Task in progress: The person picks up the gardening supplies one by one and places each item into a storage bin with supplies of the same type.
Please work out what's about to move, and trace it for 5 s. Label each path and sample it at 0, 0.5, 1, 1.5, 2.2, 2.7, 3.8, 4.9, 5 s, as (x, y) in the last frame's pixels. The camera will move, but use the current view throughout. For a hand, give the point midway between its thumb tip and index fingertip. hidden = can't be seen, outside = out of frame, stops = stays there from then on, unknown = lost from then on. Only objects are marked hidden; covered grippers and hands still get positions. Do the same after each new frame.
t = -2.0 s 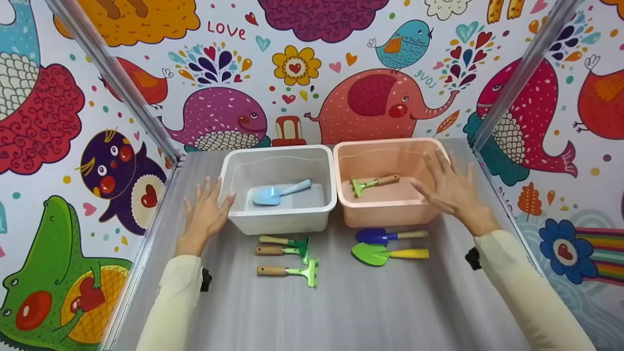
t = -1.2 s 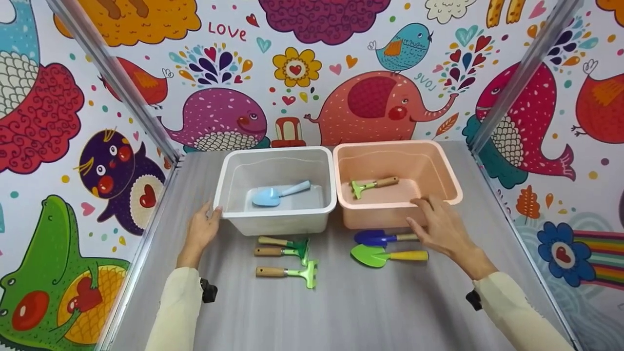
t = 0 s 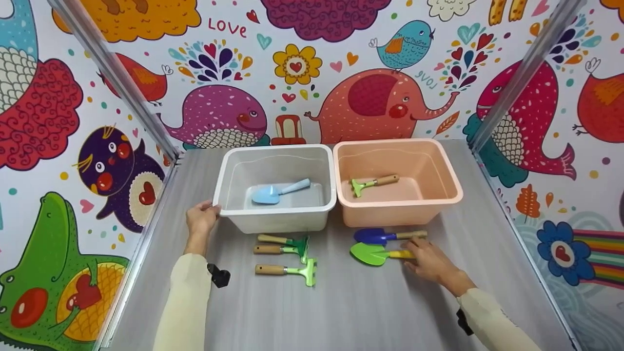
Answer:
green trowel with yellow handle: (386, 254) (386, 254) (385, 255) (387, 255) (382, 244) (374, 234) (340, 201) (302, 189) (300, 187)
right hand: (404, 260) (407, 260) (407, 259) (406, 263) (404, 253) (398, 241) (364, 203) (324, 191) (322, 189)

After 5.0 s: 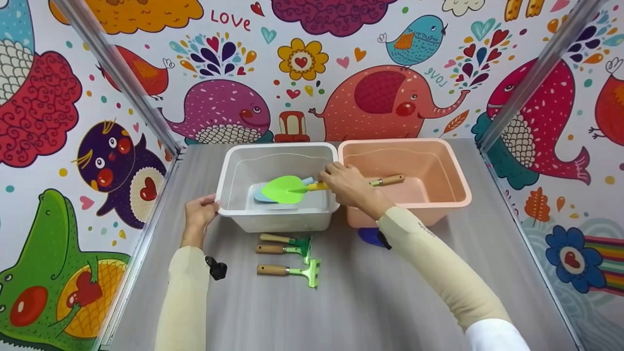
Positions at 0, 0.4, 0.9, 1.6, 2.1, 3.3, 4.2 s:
green trowel with yellow handle: (304, 188) (298, 186) (295, 193) (303, 205) (301, 205) (278, 208) (278, 208)
right hand: (326, 190) (320, 188) (313, 191) (313, 200) (305, 204) (309, 193) (316, 192)

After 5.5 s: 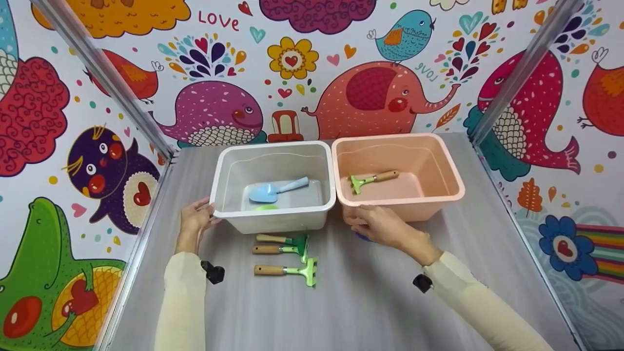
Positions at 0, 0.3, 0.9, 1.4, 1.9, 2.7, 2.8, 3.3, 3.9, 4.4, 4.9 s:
dark blue trowel with wooden handle: (363, 235) (363, 235) (363, 235) (363, 235) (363, 235) (387, 232) (387, 232) (388, 235) (389, 240) (388, 239) (383, 237)
right hand: (350, 227) (362, 232) (387, 233) (402, 235) (410, 237) (411, 239) (412, 238) (411, 243) (410, 248) (410, 248) (403, 244)

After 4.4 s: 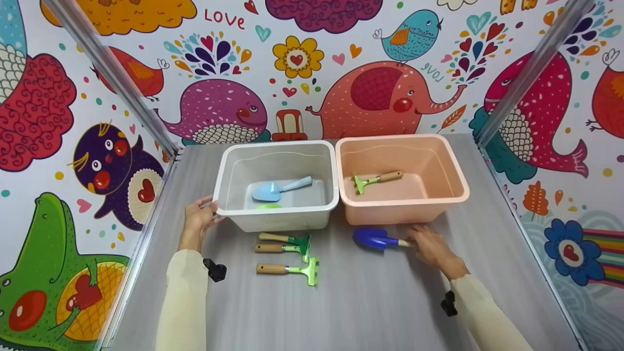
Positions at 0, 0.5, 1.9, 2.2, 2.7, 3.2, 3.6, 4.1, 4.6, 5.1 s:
dark blue trowel with wooden handle: (392, 242) (385, 238) (361, 217) (354, 210) (345, 203) (332, 195) (321, 191) (307, 189) (295, 190) (290, 199)
right hand: (413, 250) (406, 245) (382, 226) (375, 223) (363, 221) (350, 213) (339, 206) (328, 200) (316, 198) (308, 204)

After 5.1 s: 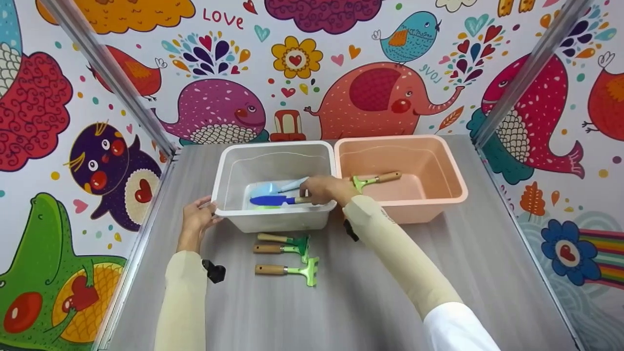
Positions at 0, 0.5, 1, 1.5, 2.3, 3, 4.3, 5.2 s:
dark blue trowel with wooden handle: (289, 200) (285, 203) (286, 205) (282, 204) (275, 203) stops
left hand: (214, 207) (214, 206) (214, 206) (214, 205) (214, 206) (215, 206) (210, 223) (258, 244)
right hand: (307, 204) (302, 207) (296, 209) (289, 203) (296, 190) (302, 197) (371, 186) (435, 190)

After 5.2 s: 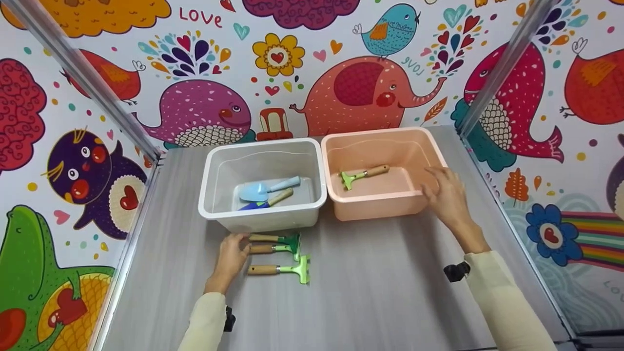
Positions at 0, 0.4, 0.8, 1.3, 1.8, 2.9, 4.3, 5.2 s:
dark green rake with wooden handle: (276, 239) (276, 239) (276, 239) (276, 239) (276, 239) (277, 243) (318, 242) (324, 213)
left hand: (249, 245) (261, 247) (267, 247) (270, 246) (271, 244) (270, 244) (315, 253) (322, 222)
right hand: (422, 181) (441, 181) (449, 177) (448, 180) stops

